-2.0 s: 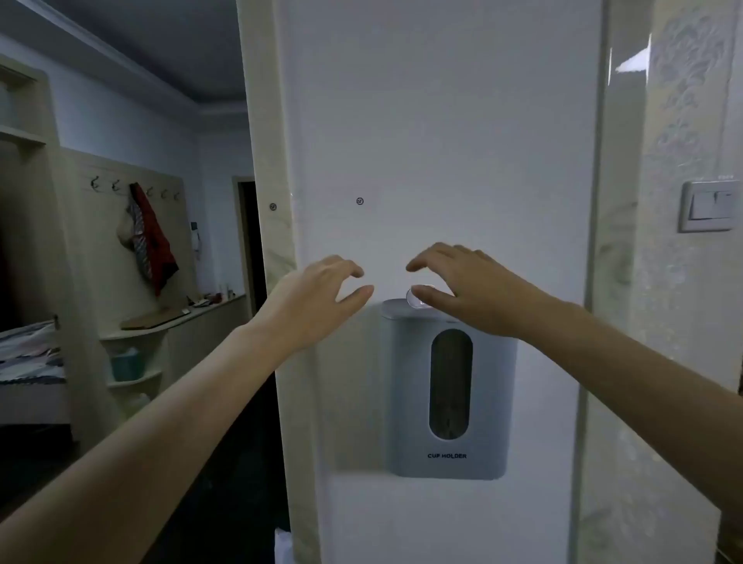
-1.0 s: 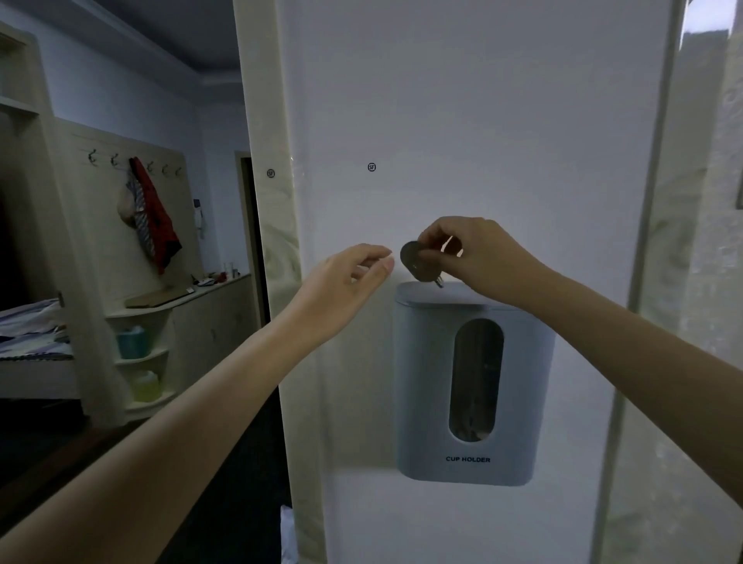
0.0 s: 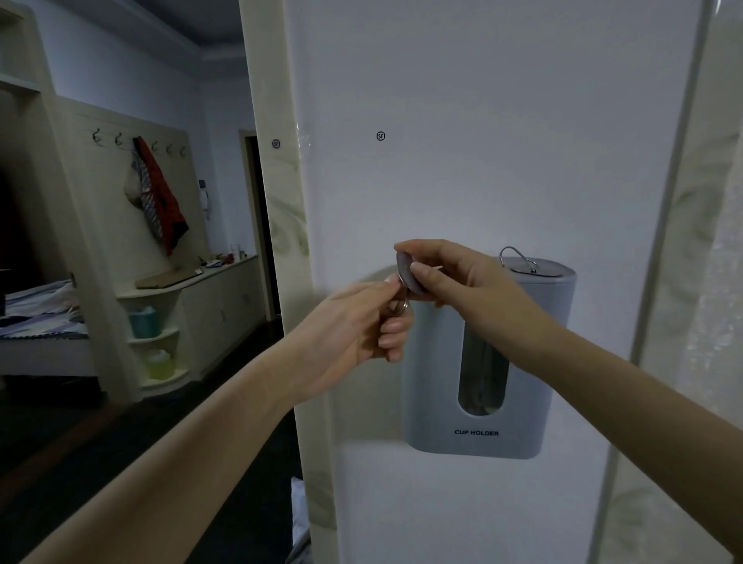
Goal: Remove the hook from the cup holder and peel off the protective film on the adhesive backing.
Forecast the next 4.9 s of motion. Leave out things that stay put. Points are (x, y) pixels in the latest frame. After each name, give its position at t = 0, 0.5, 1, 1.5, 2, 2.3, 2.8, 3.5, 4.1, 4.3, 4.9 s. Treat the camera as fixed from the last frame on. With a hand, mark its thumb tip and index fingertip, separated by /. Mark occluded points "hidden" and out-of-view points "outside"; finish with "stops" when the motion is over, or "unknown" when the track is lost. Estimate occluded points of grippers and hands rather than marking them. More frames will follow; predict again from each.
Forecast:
oval metal adhesive hook: (407, 274) (395, 284) (390, 288) (395, 297) (395, 308) (392, 309) (381, 313) (379, 314) (365, 306) (366, 309) (376, 304)
left hand: (407, 277)/(413, 309) (398, 289)/(393, 328) (392, 299)/(401, 335) (392, 297)/(387, 350) (395, 309)/(379, 360) (393, 310)/(379, 361) (385, 311)/(405, 364) (378, 316)/(387, 366) (381, 317)/(382, 366) (378, 323)/(368, 369) (385, 326)/(370, 364)
right hand: (414, 266)/(393, 247) (392, 292)/(377, 272) (393, 299)/(375, 267) (405, 305)/(379, 270) (405, 327)/(379, 277) (403, 330)/(378, 287) (396, 338)/(373, 311) (395, 315)/(379, 311) (387, 326)/(364, 294) (387, 332)/(362, 294) (389, 333)/(371, 279)

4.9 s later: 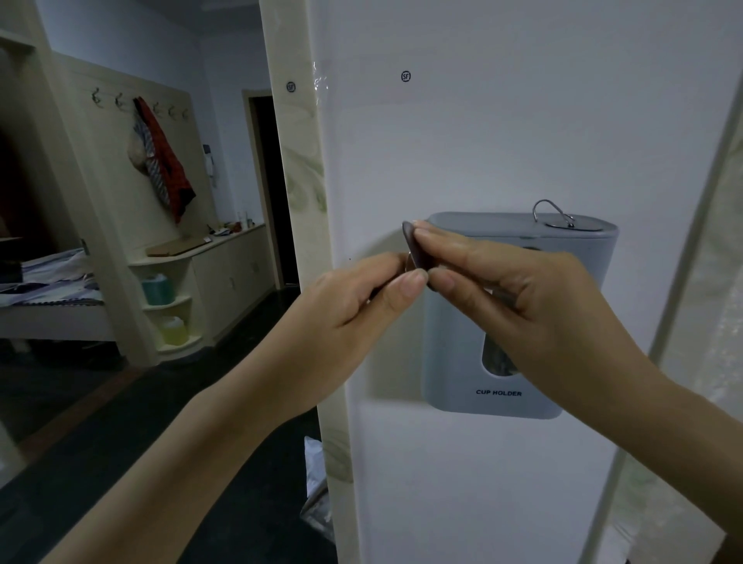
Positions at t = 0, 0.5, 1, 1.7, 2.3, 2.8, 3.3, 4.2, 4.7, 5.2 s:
oval metal adhesive hook: (416, 249) (414, 251) (416, 254) (418, 254) (419, 255) (419, 252) (424, 255) (419, 249) (420, 251) (421, 263)
left hand: (426, 273)/(406, 316) (425, 274)/(410, 321) (431, 275)/(408, 326) (432, 279)/(416, 327) (430, 281)/(411, 328) (432, 280)/(418, 329) (440, 283)/(430, 330) (437, 277)/(430, 326) (440, 278)/(438, 326) (444, 282)/(434, 336)
right hand: (431, 280)/(406, 226) (429, 287)/(408, 229) (431, 287)/(409, 234) (438, 294)/(412, 240) (436, 288)/(413, 234) (435, 302)/(414, 271) (438, 291)/(419, 265) (437, 285)/(426, 247) (430, 298)/(434, 299) (430, 301)/(434, 302)

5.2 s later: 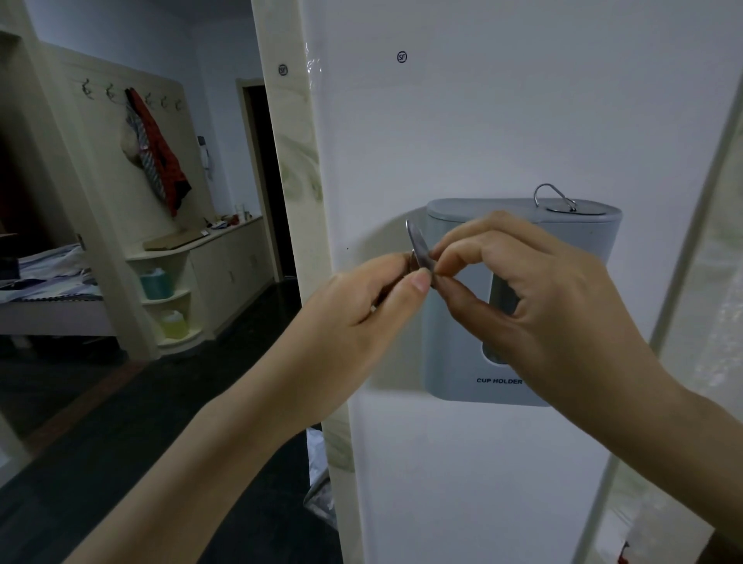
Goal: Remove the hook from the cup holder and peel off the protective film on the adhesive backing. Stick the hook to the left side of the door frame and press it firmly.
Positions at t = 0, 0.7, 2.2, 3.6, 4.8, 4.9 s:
oval metal adhesive hook: (419, 248) (410, 259) (412, 274) (373, 320) outside outside
clear protective film: hidden hidden (421, 282) (458, 280) outside outside
left hand: (443, 267)/(432, 323) (437, 279)/(425, 324) (422, 296)/(407, 343) (371, 325)/(347, 378) outside outside
right hand: (429, 288)/(433, 288) (426, 280)/(426, 281) (417, 291)/(419, 296) (457, 277)/(457, 287) outside outside

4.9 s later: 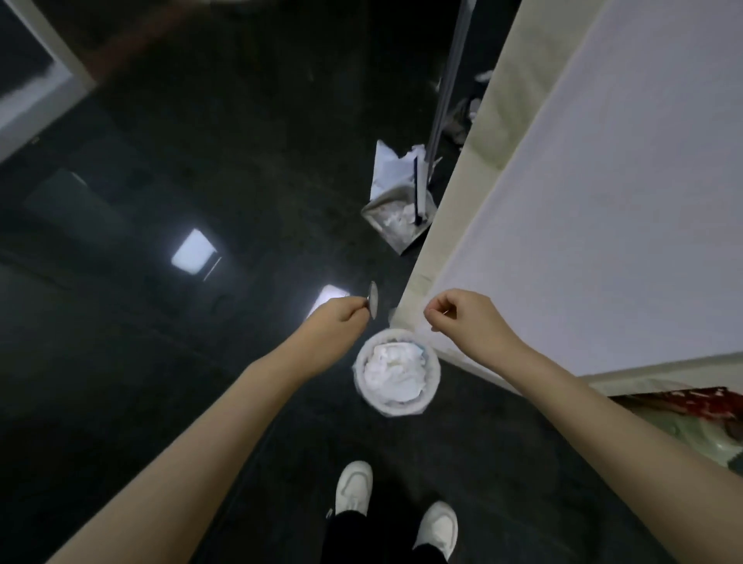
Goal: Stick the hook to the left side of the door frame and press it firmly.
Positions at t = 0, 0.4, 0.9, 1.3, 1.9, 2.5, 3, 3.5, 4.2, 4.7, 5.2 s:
oval metal adhesive hook: (373, 300) (359, 356) (367, 367) (366, 370) (392, 354) (482, 296) (736, 74) hidden hidden hidden hidden
clear protective film: (404, 316) (407, 367) (395, 376) hidden hidden hidden hidden hidden hidden hidden hidden
left hand: (365, 306)/(360, 329) (362, 356)/(357, 374) (368, 366)/(365, 381) (366, 369)/(363, 384) (392, 355)/(394, 366) (494, 294)/(482, 289) outside unknown
right hand: (426, 308)/(425, 318) (418, 367)/(419, 380) (403, 374)/(404, 381) (410, 374)/(411, 381) (417, 355)/(414, 361) (474, 267)/(473, 280) outside/(730, 65) unknown

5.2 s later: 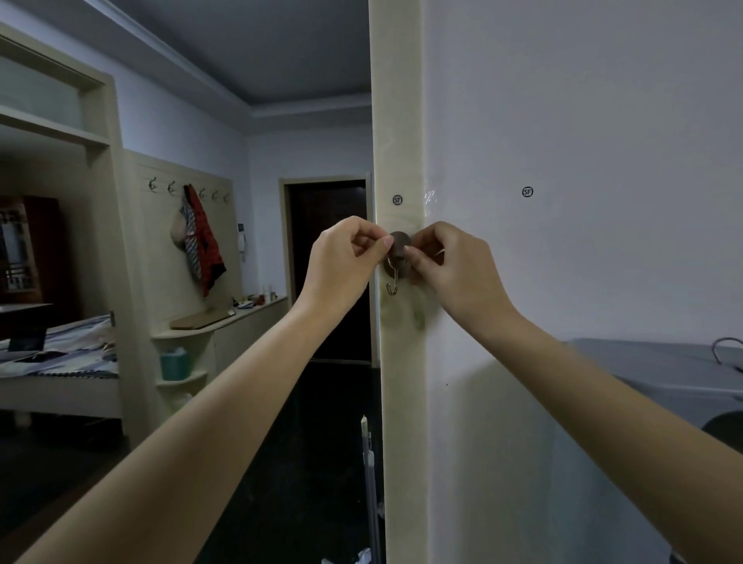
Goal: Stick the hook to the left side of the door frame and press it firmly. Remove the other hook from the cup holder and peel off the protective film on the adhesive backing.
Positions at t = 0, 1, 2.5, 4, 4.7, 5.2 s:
oval metal adhesive hook: (734, 356) (734, 356) (734, 356) (734, 356) outside outside
left hand: (389, 236)/(387, 234) (390, 241)/(384, 237) (384, 264)/(380, 225) (391, 298)/(400, 275) (581, 289)/(600, 292) (698, 311)/(708, 313)
right hand: (405, 246)/(408, 248) (403, 240)/(414, 238) (410, 272)/(399, 235) (439, 310)/(428, 279) (679, 297)/(660, 278) outside

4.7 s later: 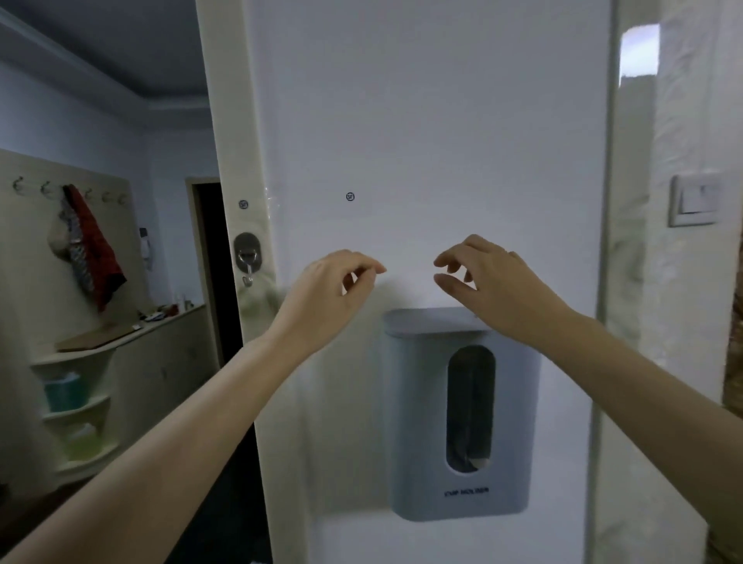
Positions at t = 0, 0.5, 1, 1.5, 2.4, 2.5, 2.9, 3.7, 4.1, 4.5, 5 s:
oval metal adhesive hook: (499, 316) (510, 315) (513, 304) (519, 337) (535, 487) (550, 495) (604, 462) (658, 479) (630, 489) (611, 487) (630, 499)
left hand: (371, 270)/(387, 272) (445, 280)/(456, 281) (488, 288)/(491, 305) (491, 345)/(490, 344) (483, 428)/(502, 476) (496, 439)/(509, 476) (567, 426)/(529, 426) (606, 427)/(581, 449) (578, 433)/(580, 469) (556, 433)/(557, 468) (577, 443)/(579, 478)
right hand: (434, 271)/(432, 259) (486, 300)/(488, 305) (488, 279)/(492, 295) (496, 302)/(477, 317) (527, 491)/(491, 441) (537, 496)/(510, 455) (565, 466)/(541, 429) (601, 481)/(574, 443) (568, 479)/(550, 452) (559, 482)/(540, 455) (603, 488)/(557, 463)

